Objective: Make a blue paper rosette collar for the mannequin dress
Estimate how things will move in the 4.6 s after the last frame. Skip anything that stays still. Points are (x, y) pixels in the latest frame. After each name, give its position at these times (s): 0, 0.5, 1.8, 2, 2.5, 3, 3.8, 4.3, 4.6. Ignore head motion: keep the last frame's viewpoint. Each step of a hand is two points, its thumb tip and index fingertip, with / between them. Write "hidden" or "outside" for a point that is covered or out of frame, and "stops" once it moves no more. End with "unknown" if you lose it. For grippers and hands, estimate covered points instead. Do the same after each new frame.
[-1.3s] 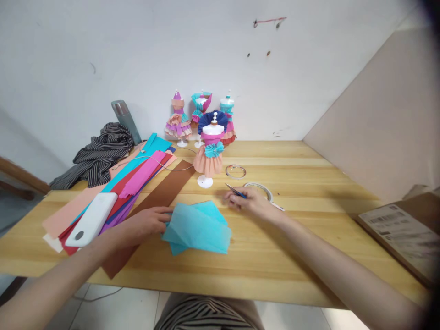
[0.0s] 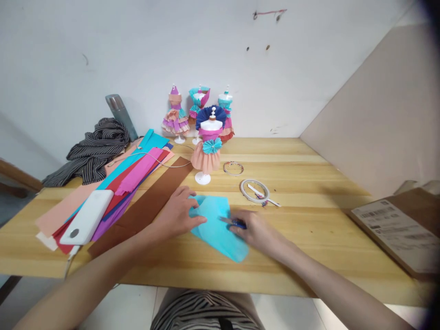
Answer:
pale blue crepe paper sheet with uneven edge: (220, 234) (211, 204) (212, 170) (212, 172) (211, 173) stops
rectangular blue crepe paper sheet: (212, 206) (201, 207) stops
blue-handled thread snips: (235, 223) (261, 189) (264, 145) (269, 146) (272, 145) (258, 148) (255, 150) (259, 147) (258, 147)
left hand: (201, 219)/(196, 215) (189, 186)/(185, 192) (189, 147)/(193, 145) (185, 149)/(190, 145) (181, 152)/(188, 155) (186, 155)/(187, 153) (191, 151)/(184, 165) (186, 150)/(178, 167) (186, 149)/(176, 166)
right hand: (231, 225)/(234, 229) (244, 195)/(252, 199) (248, 150)/(251, 152) (249, 152)/(252, 152) (257, 153)/(252, 154) (243, 155)/(248, 149) (241, 157)/(245, 155) (245, 153)/(245, 155) (246, 152)/(246, 155)

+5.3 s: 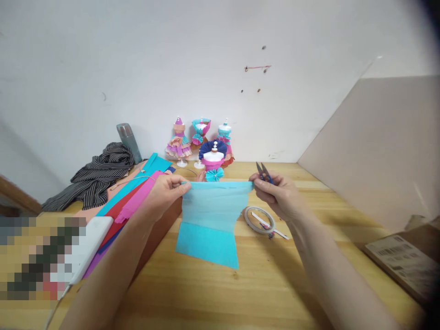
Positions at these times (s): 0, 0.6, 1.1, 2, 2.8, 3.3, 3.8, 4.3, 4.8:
pale blue crepe paper sheet with uneven edge: (215, 204) (219, 217) (223, 222) (222, 218) (221, 211) (215, 218) (211, 261) (214, 239) (216, 235)
blue-handled thread snips: (265, 174) (255, 198) (231, 207) (238, 203) (270, 193) (271, 186) (243, 229) (259, 225) (269, 224)
left hand: (191, 183)/(190, 192) (200, 198)/(197, 205) unknown
right hand: (254, 180)/(254, 182) (238, 199)/(235, 202) (219, 210)/(225, 217) (225, 205)/(230, 210) (253, 197)/(255, 199) (254, 191)/(250, 194) (232, 233)/(233, 241) (254, 228)/(243, 219) (253, 228)/(248, 212)

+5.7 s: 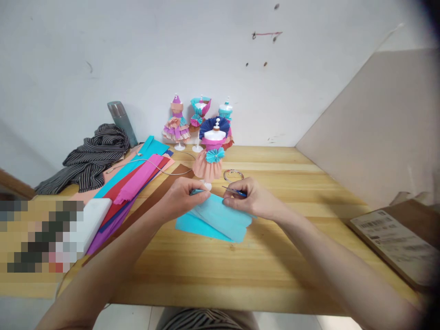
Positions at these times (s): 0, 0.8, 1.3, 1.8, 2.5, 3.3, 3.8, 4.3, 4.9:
pale blue crepe paper sheet with uneven edge: (221, 217) (214, 211) (213, 211) (213, 210) (210, 207) (210, 207) (209, 211) stops
blue-handled thread snips: (235, 192) (257, 195) (257, 193) (256, 190) (270, 194) (254, 186) (253, 187) (254, 188) (256, 192)
left hand: (210, 194)/(208, 202) (196, 189)/(192, 193) (193, 188)/(191, 195) (191, 189)/(191, 194) (187, 189)/(186, 195) (189, 188)/(186, 197) (189, 195)/(186, 196) (185, 189)/(184, 187) (225, 198)/(211, 204)
right hand: (223, 202)/(233, 208) (242, 204)/(253, 209) (243, 201)/(252, 207) (243, 198)/(250, 203) (265, 196)/(259, 197) (238, 194)/(245, 199) (237, 196)/(243, 201) (236, 195)/(243, 201) (247, 197)/(246, 203)

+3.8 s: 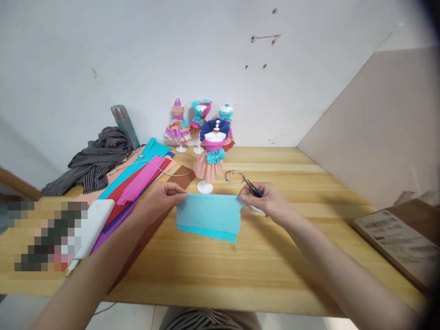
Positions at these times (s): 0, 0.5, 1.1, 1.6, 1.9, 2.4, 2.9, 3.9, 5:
blue-handled thread snips: (253, 188) (254, 189) (257, 193) (262, 197) (261, 198) (255, 201) (256, 204) (256, 204) (253, 200)
left hand: (190, 196)/(187, 197) (186, 190)/(185, 188) (225, 198)/(212, 204) (226, 198)/(222, 204) (227, 200)/(225, 204) (225, 205)/(222, 209) (224, 208)/(221, 212) (223, 208)/(220, 211) (225, 205)/(218, 208)
right hand: (237, 196)/(244, 202) (236, 195)/(244, 201) (247, 197)/(246, 203) (263, 199)/(257, 193) (259, 200)/(253, 195) (254, 204)/(250, 203) (253, 207)/(252, 206) (255, 207)/(256, 209) (248, 201)/(249, 201)

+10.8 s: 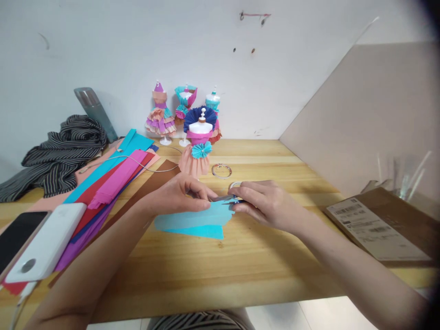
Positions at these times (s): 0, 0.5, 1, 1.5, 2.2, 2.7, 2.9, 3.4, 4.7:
blue-handled thread snips: (229, 199) (227, 200) (228, 199) (227, 200) (283, 179) (237, 193) (238, 190) (241, 201) (233, 194)
left hand: (210, 207)/(207, 213) (210, 207)/(207, 212) (211, 207)/(208, 213) (211, 208)/(209, 213) (213, 206)/(212, 210) (210, 211)/(203, 209) (203, 203)/(198, 207) (203, 200)/(198, 203) (204, 203)/(201, 206)
right hand: (234, 207)/(231, 198) (235, 208)/(232, 200) (235, 207)/(232, 199) (233, 208)/(231, 202) (246, 188)/(241, 178) (222, 199)/(227, 208) (223, 197)/(227, 201) (245, 207)/(240, 202) (234, 198)/(231, 192)

